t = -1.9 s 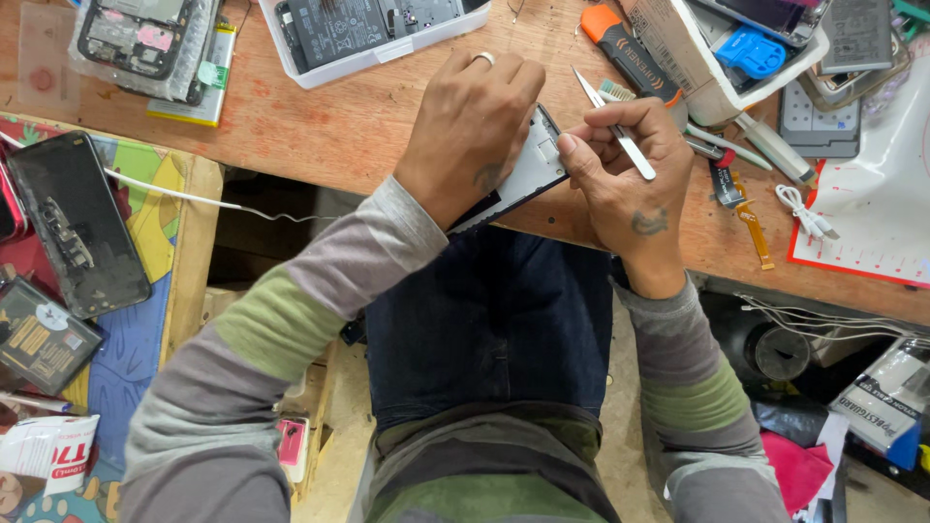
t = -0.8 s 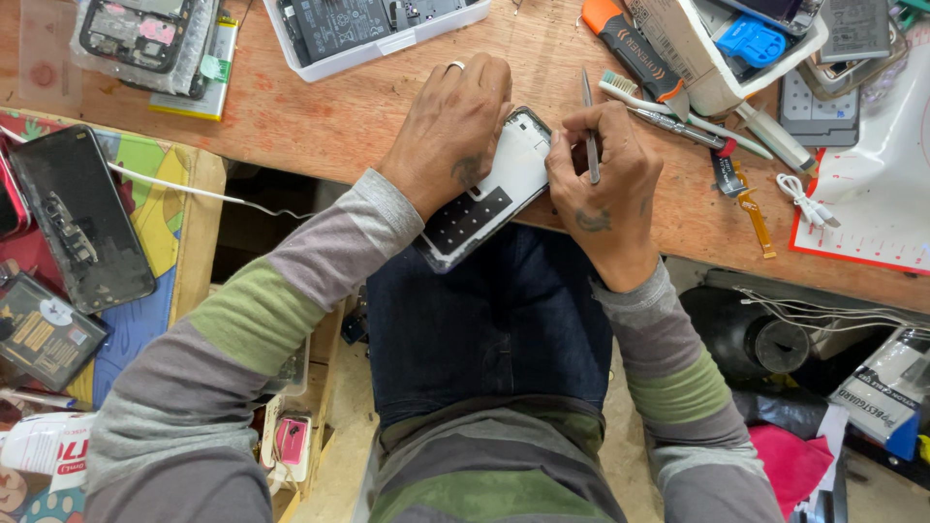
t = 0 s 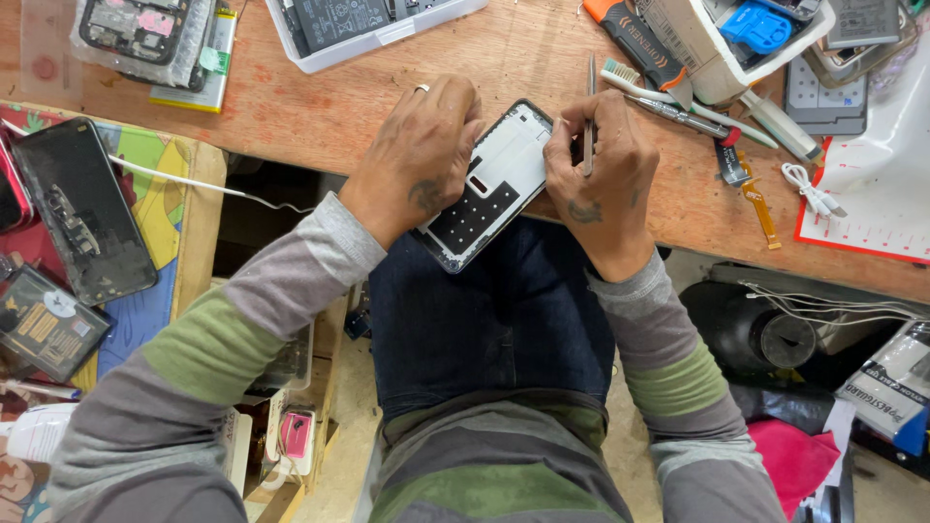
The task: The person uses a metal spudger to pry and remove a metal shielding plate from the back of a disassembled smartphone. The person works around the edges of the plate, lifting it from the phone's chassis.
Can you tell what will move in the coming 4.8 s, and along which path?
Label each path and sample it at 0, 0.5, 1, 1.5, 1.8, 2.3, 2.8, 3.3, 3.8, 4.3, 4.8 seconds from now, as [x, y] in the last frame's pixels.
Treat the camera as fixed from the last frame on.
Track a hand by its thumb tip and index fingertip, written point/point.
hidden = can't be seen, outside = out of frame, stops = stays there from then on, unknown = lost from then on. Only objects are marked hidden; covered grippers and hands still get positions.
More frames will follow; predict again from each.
metal tweezers: [590, 116] [590, 117] [589, 112] [593, 106] [595, 100] [589, 100] [597, 99] [602, 98] [607, 96] [615, 98] [617, 99]
left hand: [478, 120]/[466, 116] [482, 120]/[479, 113] [495, 113]/[508, 98] [511, 82]/[510, 80] [525, 113]/[523, 83] [524, 87]/[521, 85] [522, 80]/[518, 76] [534, 112]/[530, 87] [537, 113]/[520, 82] [533, 93]/[525, 82] [555, 118]/[543, 81]
right hand: [566, 121]/[575, 119] [564, 121]/[575, 121] [560, 117]/[572, 118] [563, 108]/[575, 104] [562, 107]/[575, 98] [557, 103]/[569, 96] [560, 109]/[576, 90] [564, 111]/[581, 90] [563, 109]/[586, 90] [571, 105]/[594, 87] [574, 105]/[595, 90]

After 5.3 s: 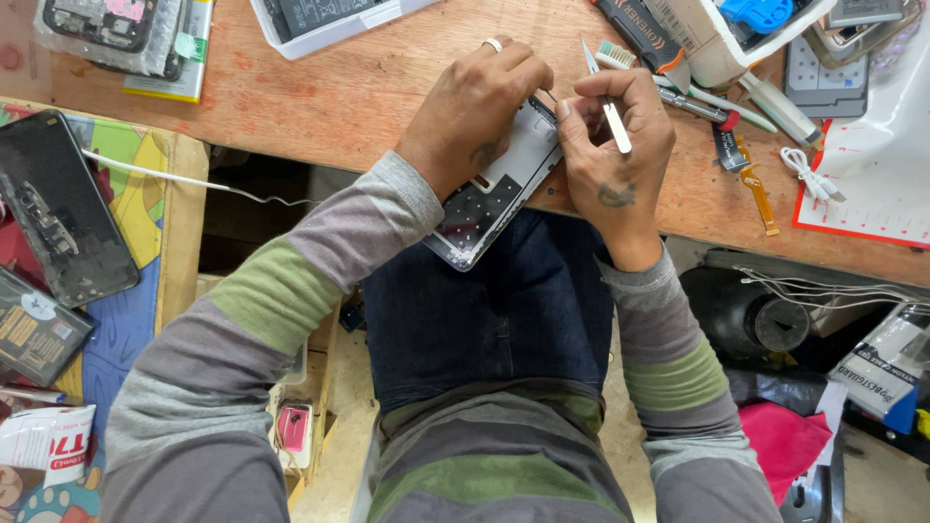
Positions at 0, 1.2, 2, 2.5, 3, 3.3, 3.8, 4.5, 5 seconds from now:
left hand: [501, 112]/[534, 88] [556, 115]/[549, 93] [547, 98]/[550, 92] [511, 78]/[554, 19] [542, 84]/[524, 66] [496, 68]/[491, 75] [498, 111]/[485, 101] [521, 76]/[523, 71] [497, 97]/[521, 54]
right hand: [561, 103]/[586, 90] [568, 102]/[588, 91] [571, 96]/[588, 93] [575, 101]/[594, 92] [576, 99]/[600, 88] [578, 96]/[602, 88] [577, 99]/[598, 88] stops

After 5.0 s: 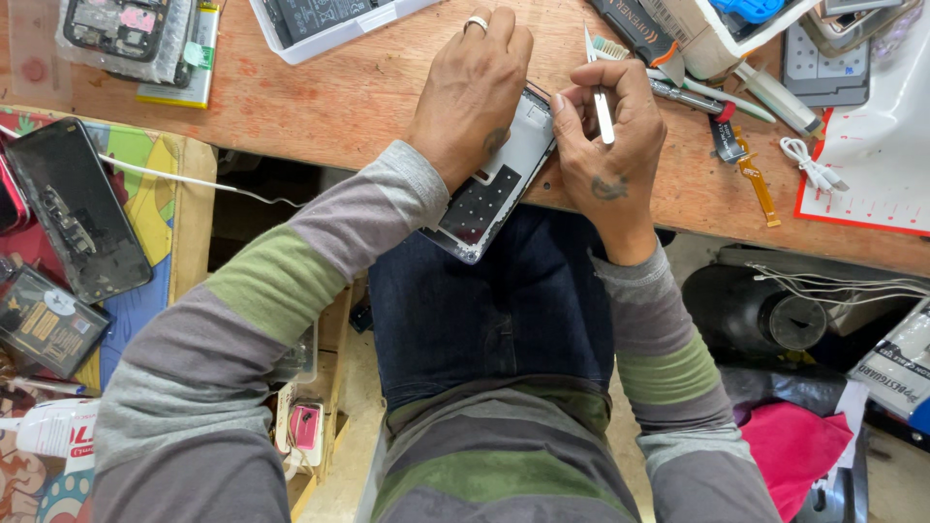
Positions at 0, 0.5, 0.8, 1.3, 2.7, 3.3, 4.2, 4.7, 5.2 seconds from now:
smartphone chassis with silver plate: [491, 173] [487, 171] [487, 166] [486, 165] [457, 121] [455, 116] [480, 119] [488, 113] [490, 115]
metal tweezers: [599, 89] [600, 89] [603, 85] [603, 82] [603, 81] [617, 70] [609, 87] [612, 82] [617, 84]
thin black phone bezel: [539, 90] [531, 82] [530, 78] [530, 80] [557, 84] [565, 75] [556, 76] stops
left hand: [489, 96]/[510, 53] [503, 30]/[502, 37] outside/[449, 43] [507, 255]/[393, 154] [430, 195]/[370, 68] [438, 185]/[376, 76] [463, 87]/[451, 61] [482, 74]/[469, 65] [496, 64]/[484, 65]
right hand: [557, 93]/[581, 78] [561, 93]/[580, 81] [562, 86]/[582, 81] [557, 88]/[582, 80] [533, 130]/[578, 97] [538, 128]/[588, 96] [565, 110]/[588, 87] [563, 112]/[594, 95] [569, 104]/[593, 88]

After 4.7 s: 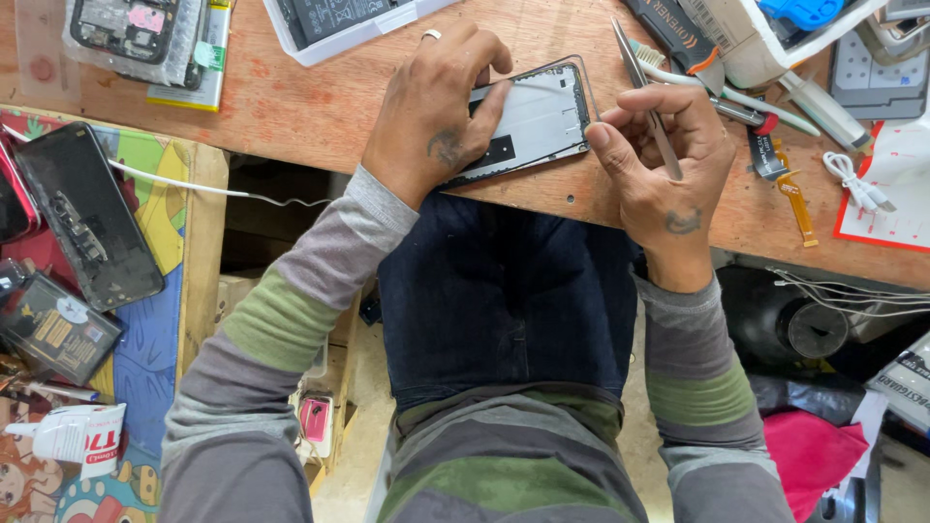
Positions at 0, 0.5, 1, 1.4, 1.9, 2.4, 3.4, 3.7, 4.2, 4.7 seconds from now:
metal tweezers: [647, 99] [651, 101] [600, 121] [619, 106] [615, 102] [619, 101] [598, 113] stops
left hand: [509, 85]/[496, 75] [523, 74]/[511, 75] stops
right hand: [593, 128]/[625, 111] [599, 120]/[626, 105] [581, 123]/[589, 102] [611, 106]/[617, 91] [610, 99]/[609, 88] [619, 87]/[616, 87] [593, 105]/[594, 98] [594, 109]/[596, 101] stops

